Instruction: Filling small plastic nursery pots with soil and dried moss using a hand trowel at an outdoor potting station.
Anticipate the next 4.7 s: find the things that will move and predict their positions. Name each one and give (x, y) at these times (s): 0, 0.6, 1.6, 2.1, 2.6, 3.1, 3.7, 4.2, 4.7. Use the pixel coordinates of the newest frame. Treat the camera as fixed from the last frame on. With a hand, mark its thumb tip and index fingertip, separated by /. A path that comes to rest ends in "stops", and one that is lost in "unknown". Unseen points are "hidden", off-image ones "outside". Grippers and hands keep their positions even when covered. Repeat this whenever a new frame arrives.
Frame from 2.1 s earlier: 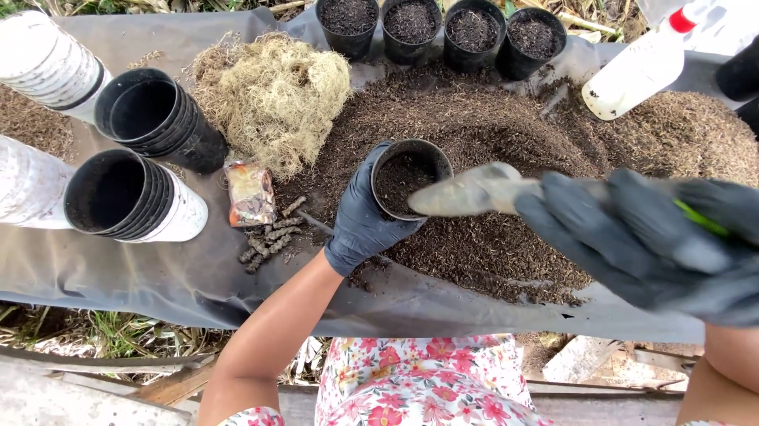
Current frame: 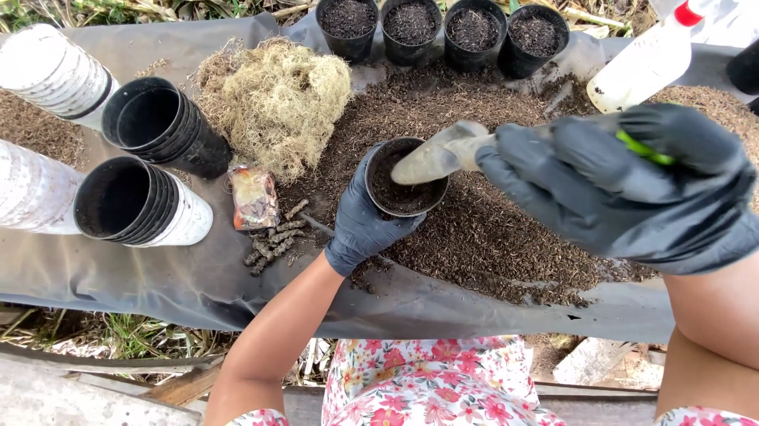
small black plastic pot: (407, 178) (403, 176) (403, 177) (403, 175) (416, 156) stops
metal hand trowel with grey and green handle: (486, 149) (465, 176) (530, 147) (509, 154) (497, 164) (503, 159) stops
left hand: (428, 204)/(401, 144) (428, 208)/(398, 146) (425, 203)/(403, 146) (422, 208)/(381, 147) (431, 190)/(386, 135) (426, 203)/(346, 123) (252, 149)/(247, 146) (253, 85)/(245, 86) (391, 168)/(384, 142)
right hand: (610, 144)/(591, 134) (578, 167)/(573, 201) (604, 146)/(580, 143) (546, 188)/(553, 160) (502, 184)/(518, 153) (447, 214)/(468, 169) (438, 252)/(438, 236) (424, 275)/(414, 268) (441, 240)/(461, 191)

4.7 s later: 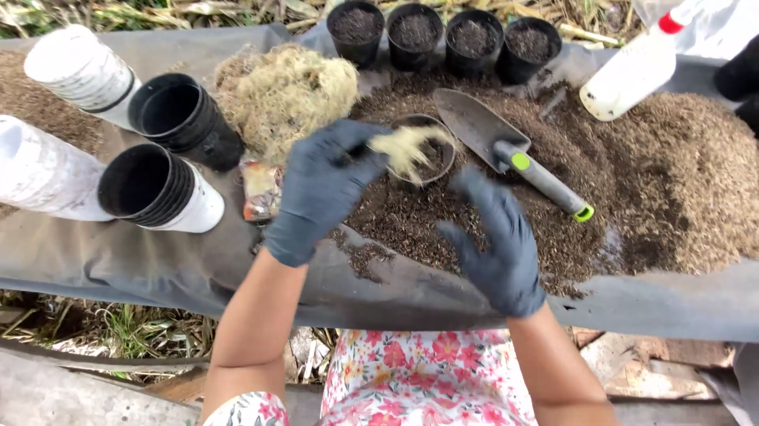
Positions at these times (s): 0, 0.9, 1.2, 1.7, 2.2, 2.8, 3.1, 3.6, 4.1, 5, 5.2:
small black plastic pot: (425, 154) (425, 154) (414, 154) (402, 158) (402, 161) (416, 156) (405, 153) (391, 156) (378, 150) stops
metal hand trowel with grey and green handle: (506, 150) (506, 150) (506, 150) (506, 150) (506, 150) (506, 150) (506, 152) (526, 150) (648, 180) (588, 159) (610, 139)
small tuft of dried moss: (406, 146) (520, 151) (442, 140) (414, 174) (414, 169) (414, 164) (407, 161) (396, 165) (384, 159) stops
left hand: (391, 155)/(385, 130) (435, 201)/(384, 113) (428, 193)/(392, 128) (428, 192)/(399, 129) (427, 190)/(399, 134) (425, 193)/(394, 132) (424, 186)/(383, 125) (418, 183)/(376, 129) (411, 169)/(359, 129) stops
right hand: (437, 223)/(454, 175) (508, 146)/(521, 141) (440, 137)/(439, 131) (418, 161)/(402, 155) (404, 157)/(403, 150) (502, 169)/(496, 163) (544, 190)/(563, 169) (553, 199)/(578, 176) (651, 222)/(673, 198) (608, 211)/(614, 178) (617, 183)/(631, 154)

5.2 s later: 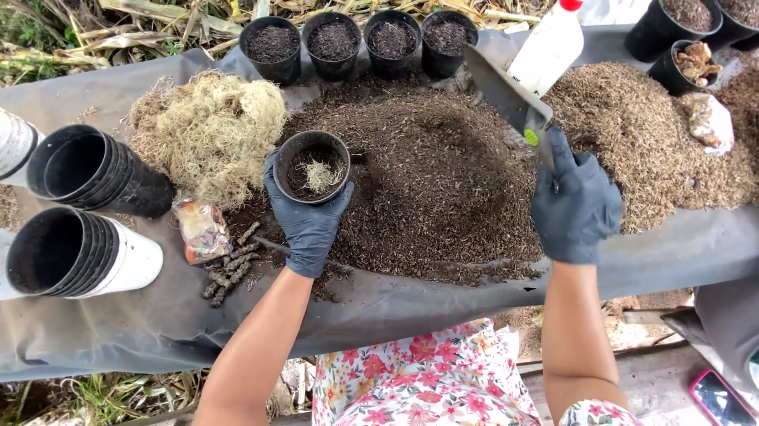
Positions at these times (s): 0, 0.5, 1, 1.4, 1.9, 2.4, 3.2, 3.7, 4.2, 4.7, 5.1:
small black plastic pot: (312, 168) (315, 168) (280, 164) (271, 165) (269, 165) (245, 157) (233, 157) (234, 159) (229, 160) (232, 160) (295, 165)
metal hand trowel with grey and green handle: (531, 122) (505, 135) (451, 129) (422, 163) (506, 200) (449, 271) (395, 242) (359, 231) (353, 225) (412, 188) (486, 196)
small tuft of dried moss: (318, 175) (321, 176) (290, 172) (282, 173) (280, 175) (258, 166) (247, 167) (247, 170) (243, 169) (244, 171) (300, 176)
left hand: (351, 186)/(289, 150) (354, 191)/(289, 152) (324, 173)/(251, 152) (317, 172)/(243, 152) (312, 171)/(234, 156) (297, 166)/(220, 148) (295, 169)/(213, 146) (288, 169)/(203, 153) (292, 168)/(193, 153) (289, 172)/(198, 155) (333, 191)/(256, 151)
right hand: (548, 161)/(556, 131) (524, 164)/(531, 143) (477, 155)/(485, 127) (467, 165)/(462, 143) (514, 225)/(544, 213) (485, 275)/(463, 257) (433, 269)/(425, 234) (393, 236)/(410, 230) (391, 254)/(381, 220) (445, 223)/(443, 200) (504, 218)/(511, 210)

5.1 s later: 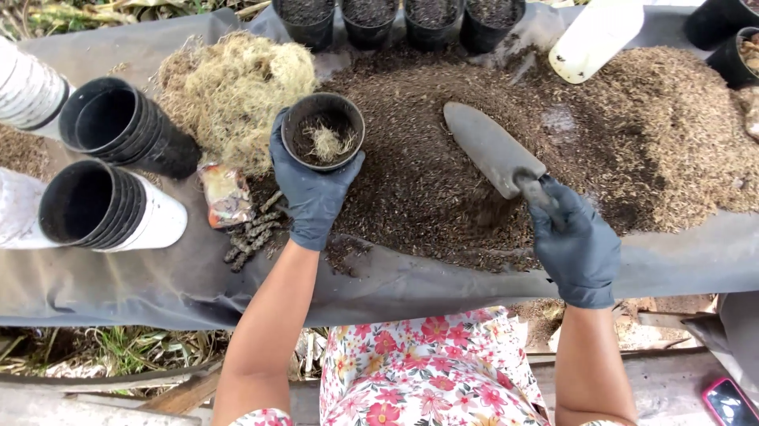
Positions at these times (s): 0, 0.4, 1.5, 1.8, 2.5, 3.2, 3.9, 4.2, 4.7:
small black plastic pot: (323, 131) (330, 135) (323, 130) (319, 130) (316, 130) (301, 130) (311, 133) (306, 133) (305, 131)
metal hand trowel with grey and green handle: (521, 176) (559, 178) (537, 191) (558, 162) (523, 159) (532, 62) (506, 74) (513, 83) (517, 53)
small tuft of dried moss: (326, 143) (335, 146) (329, 142) (325, 141) (320, 141) (309, 139) (316, 140) (313, 140) (309, 138)
left hand: (359, 161)/(284, 113) (365, 154)/(295, 113) (360, 152)/(293, 111) (357, 152)/(288, 111) (355, 153)/(283, 113) (342, 142)/(269, 116) (350, 148)/(273, 115) (347, 147)/(268, 116) (346, 143)/(266, 114)
right hand: (535, 203)/(543, 194) (575, 202)/(578, 186) (568, 176)/(550, 170) (572, 161)/(562, 157) (544, 164)/(535, 150) (544, 82)/(550, 60) (514, 88)/(521, 84) (525, 92)/(526, 86) (527, 66)/(527, 52)

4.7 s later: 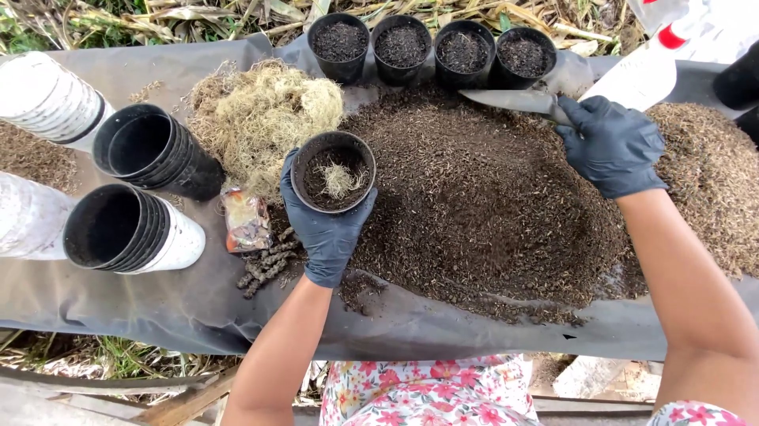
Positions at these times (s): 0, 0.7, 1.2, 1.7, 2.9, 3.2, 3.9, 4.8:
small black plastic pot: (333, 173) (323, 173) (319, 171) (318, 169) (311, 167) (313, 167) (317, 170) (304, 168)
metal hand trowel with grey and green handle: (547, 108) (501, 128) (509, 94) (489, 98) (458, 111) (508, 160) (569, 234) (436, 209)
small tuft of dried moss: (337, 180) (329, 181) (325, 178) (325, 177) (318, 177) (321, 177) (326, 179) (313, 179)
left hand: (372, 187)/(297, 154) (362, 190)/(305, 159) (359, 184)/(291, 155) (358, 183)/(294, 155) (353, 179)/(274, 156) (357, 184)/(276, 156) (359, 182)/(287, 155) (350, 178)/(277, 155)
right hand: (556, 121)/(557, 107) (518, 142)/(500, 116) (522, 122)/(520, 100) (504, 120)/(508, 100) (475, 121)/(469, 111) (537, 156)/(521, 136) (576, 258)/(582, 242) (469, 225)/(462, 205)

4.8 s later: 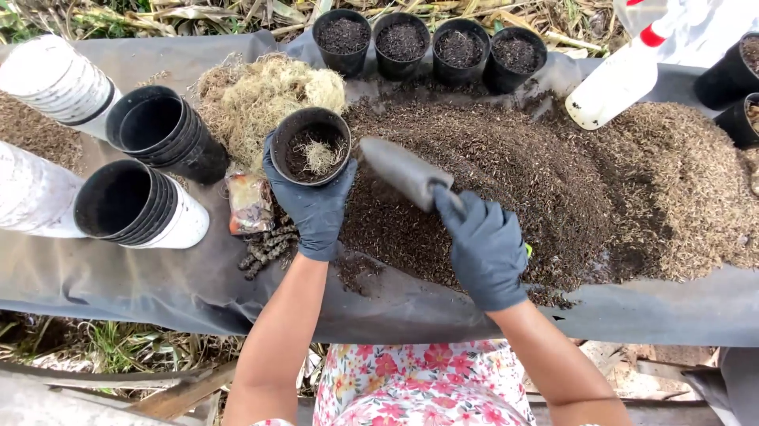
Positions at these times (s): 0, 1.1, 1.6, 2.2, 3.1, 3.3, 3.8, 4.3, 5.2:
small black plastic pot: (311, 147) (377, 157) (381, 154) (379, 159) (377, 160) (378, 159) (375, 159) (357, 154) (360, 186)
metal hand trowel with grey and green handle: (435, 189) (550, 204) (525, 234) (618, 225) (591, 178) (539, 201) (568, 214) (535, 280) (542, 205)
small tuft of dried moss: (319, 157) (378, 165) (383, 162) (381, 167) (380, 169) (381, 168) (378, 168) (361, 164) (366, 192)
left hand: (354, 158)/(286, 133) (403, 186)/(351, 133) (412, 179)/(357, 132) (407, 187)/(355, 136) (408, 190)/(356, 138) (407, 187)/(356, 137) (403, 191)/(349, 138) (387, 179)/(330, 135) (382, 215)/(331, 173)
right hand: (467, 204)/(460, 185) (579, 233)/(564, 215) (533, 256)/(536, 226) (610, 256)/(625, 231) (589, 212)/(601, 188) (538, 232)/(547, 207) (571, 241)/(582, 218) (544, 294)/(541, 274) (552, 230)/(556, 208)

